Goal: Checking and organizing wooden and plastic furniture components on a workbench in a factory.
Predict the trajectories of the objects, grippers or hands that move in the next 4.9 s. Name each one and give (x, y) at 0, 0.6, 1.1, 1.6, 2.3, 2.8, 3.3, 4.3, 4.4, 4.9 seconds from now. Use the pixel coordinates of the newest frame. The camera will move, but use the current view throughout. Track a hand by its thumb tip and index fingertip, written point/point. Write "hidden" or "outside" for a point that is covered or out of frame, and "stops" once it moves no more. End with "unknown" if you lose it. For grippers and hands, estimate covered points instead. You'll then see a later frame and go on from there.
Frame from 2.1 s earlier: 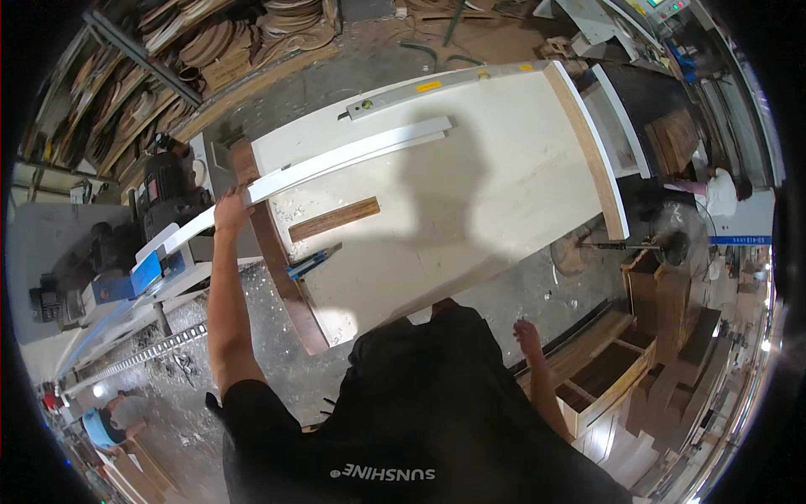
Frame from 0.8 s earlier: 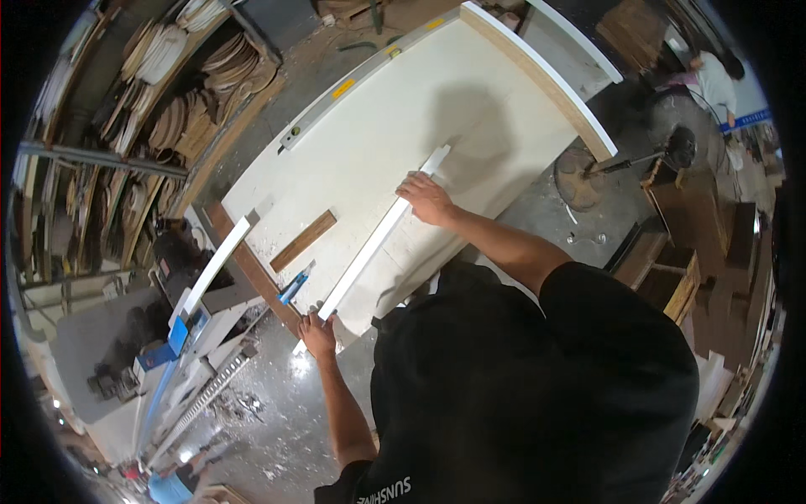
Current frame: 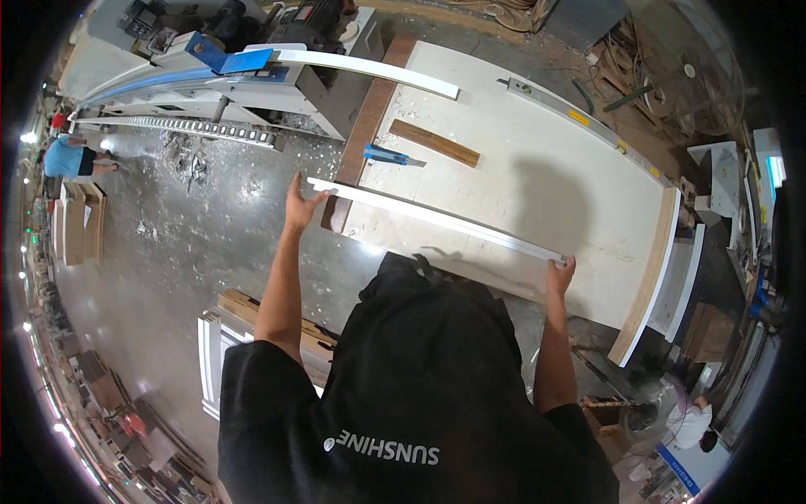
white board strip: (353, 64) (353, 64) (353, 64) (353, 64) (498, 111) (460, 180) (439, 218) (457, 222) stops
left hand: (326, 195)/(298, 175) (315, 194)/(302, 183) (334, 198)/(312, 174) (363, 209)/(365, 193) (456, 108)/(468, 82) (407, 163)/(399, 155) (386, 215)/(393, 194) (390, 216)/(387, 188) stops
right hand: (549, 254)/(567, 246) (547, 253)/(556, 250) (533, 245)/(556, 244) (457, 241)/(467, 223) (458, 228)/(462, 218) (445, 231)/(473, 201) (444, 235)/(476, 202) (532, 252)/(540, 256) stops

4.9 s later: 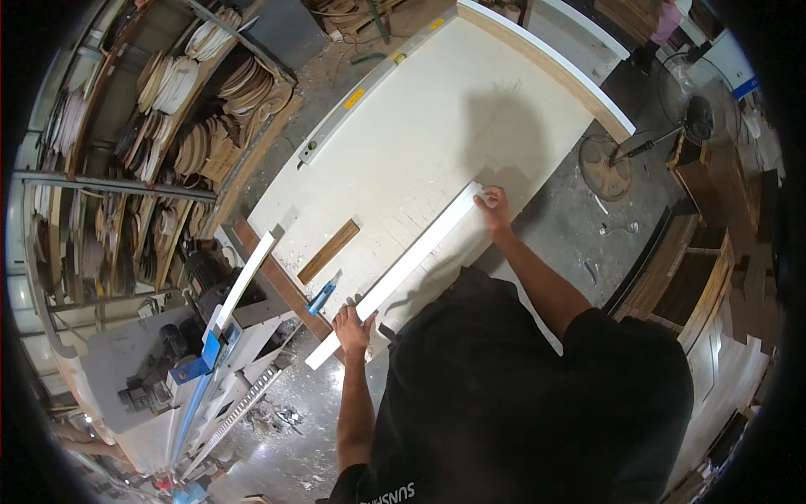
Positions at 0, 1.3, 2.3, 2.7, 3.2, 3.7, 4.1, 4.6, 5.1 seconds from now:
white-edged board strip bundle: (401, 275) (396, 281) (403, 285) (402, 279) (387, 286) (394, 291) (397, 294) (395, 288) (391, 281)
white board strip: (395, 270) (343, 314) (320, 313) (352, 284) hidden hidden hidden hidden hidden
white board strip: (242, 282) (242, 282) (242, 282) (242, 282) (242, 282) (242, 282) (247, 286) (280, 278) (254, 318)
left hand: (375, 315)/(350, 303) (378, 311)/(358, 296) (327, 358)/(315, 360) (322, 358)/(310, 361) (348, 343)/(316, 335) (357, 320)/(340, 310) (250, 302)/(229, 291) (281, 289)/(267, 275) (266, 326)/(237, 321)
right hand: (472, 198)/(483, 190) (479, 192)/(486, 179) (484, 188)/(490, 172) (476, 191)/(486, 173) (438, 221)/(448, 189) (410, 282)/(398, 271) (415, 283)/(400, 270) (415, 281)/(401, 268) (414, 274)/(401, 259)

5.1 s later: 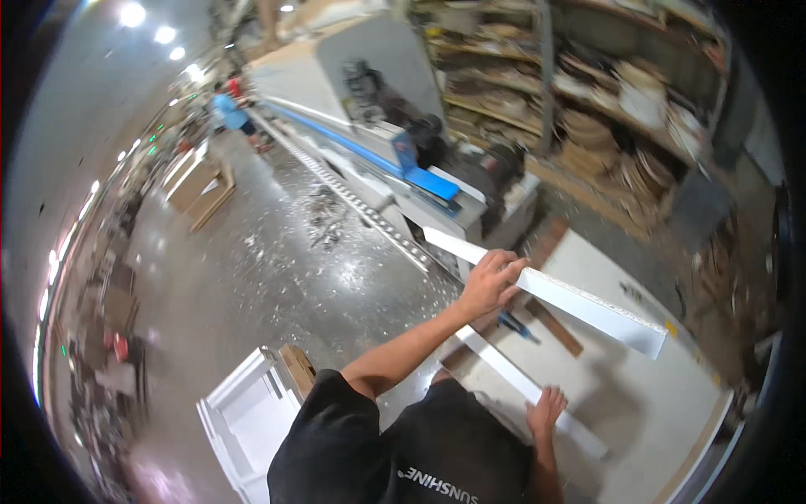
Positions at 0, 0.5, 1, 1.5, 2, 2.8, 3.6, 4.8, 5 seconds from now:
white board strip: (526, 278) (465, 245) (449, 225) (443, 230) (459, 233) (459, 233) (454, 225) (534, 319) (555, 322)
left hand: (516, 289)/(527, 261) (452, 268)/(441, 236) (443, 258)/(414, 230) (442, 259)/(414, 231) (449, 266)/(428, 234) (458, 270)/(424, 243) (449, 263)/(424, 237) (542, 334)/(566, 315) (562, 342)/(586, 327)

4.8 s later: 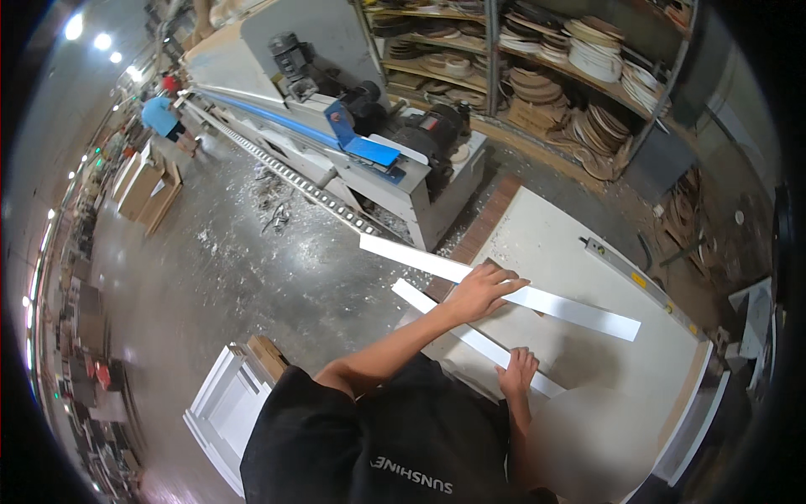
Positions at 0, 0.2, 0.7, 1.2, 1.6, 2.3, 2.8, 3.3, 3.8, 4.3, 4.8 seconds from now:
white-edged board strip bundle: (479, 341) (483, 348) (481, 353) (483, 361) (477, 357) (489, 356) (489, 356) (489, 356) (489, 356) (489, 356) (495, 353)
white board strip: (494, 285) (517, 286) (540, 269) stops
white board strip: hidden hidden (416, 167) (416, 167) (446, 185) (501, 286) (553, 376) (558, 384) (533, 353) (517, 350) (509, 349)
left hand: (504, 301)/(527, 280) (526, 306)/(550, 289) (554, 295)/(571, 283) (524, 251)/(534, 215) (432, 190)/(442, 176) (525, 321)/(547, 318) (512, 356)/(512, 346) (480, 345)/(481, 336) (503, 337)/(508, 327) (502, 342)/(502, 333) (470, 344)/(480, 321)
right hand: (497, 368)/(512, 353) (499, 369)/(513, 354) (496, 373)/(509, 357) (498, 378)/(511, 362) (496, 376)/(509, 359) (549, 344)/(540, 334) (604, 399)/(582, 392) (612, 404)/(591, 398) (561, 356)/(548, 357) (518, 379)/(542, 359) (531, 387)/(560, 374)

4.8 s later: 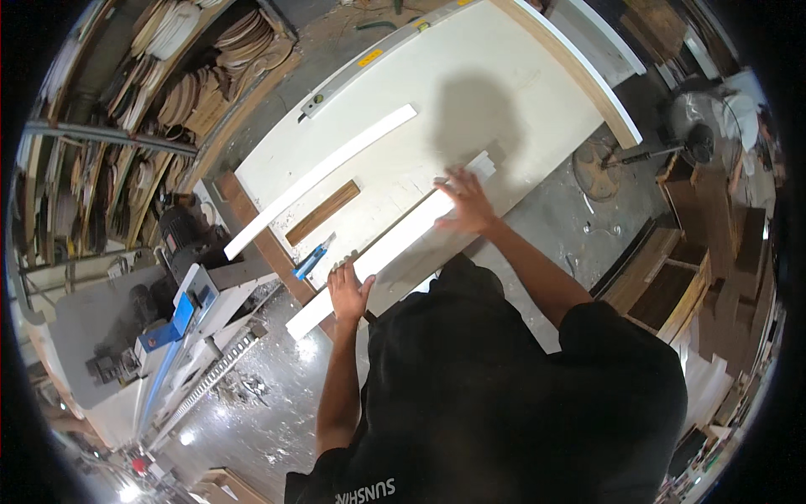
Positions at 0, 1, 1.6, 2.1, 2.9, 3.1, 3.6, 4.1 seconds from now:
white-edged board strip bundle: (394, 243) (394, 248) (394, 254) (394, 254) (394, 245) (392, 243) (395, 237) (352, 157)
white board strip: hidden (150, 316) (150, 316) (207, 242) (404, 232) (422, 227) hidden hidden
left hand: (370, 277)/(349, 260) (294, 318)/(293, 318) (247, 274)/(221, 271) (226, 261)/(214, 247) (372, 240)/(369, 235) (383, 260)/(369, 239) (388, 263)/(364, 237) (369, 205)/(319, 176)
right hand: (440, 219)/(436, 183) (485, 158)/(494, 144) (506, 185)/(518, 170) (520, 232)/(531, 219) (403, 259)/(388, 216) (403, 258)/(392, 214) (447, 216)/(446, 167) (375, 267)/(372, 211)

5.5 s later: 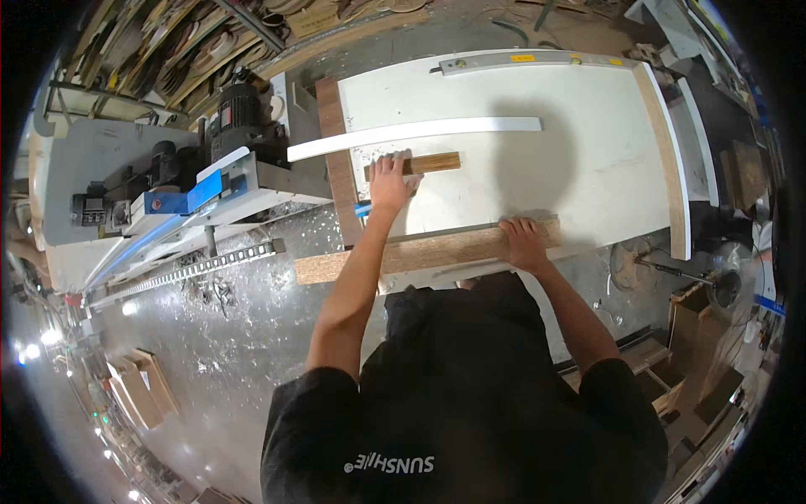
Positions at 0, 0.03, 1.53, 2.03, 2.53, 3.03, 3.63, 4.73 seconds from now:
white-edged board strip bundle: (428, 252) (429, 253) (433, 238) (433, 241) (440, 239) (393, 249) (405, 253) (403, 258)
short brown wooden slat: (414, 165) (416, 166) (290, 284) (304, 279) (307, 277) (309, 275) (317, 272) (324, 275)
left hand: (418, 184)/(404, 162) (421, 179)/(408, 157) (283, 282)/(284, 275) (296, 272)/(305, 274) (299, 272)/(307, 274) (299, 271)/(306, 265) (311, 275)/(315, 265) (312, 263)/(326, 256)
right hand: (503, 258)/(506, 225) (501, 258)/(503, 224) (566, 218)/(568, 209) (568, 216)/(566, 210) (578, 213)/(566, 208) (390, 259)/(382, 218) (359, 275)/(354, 243) (363, 279)/(355, 246)

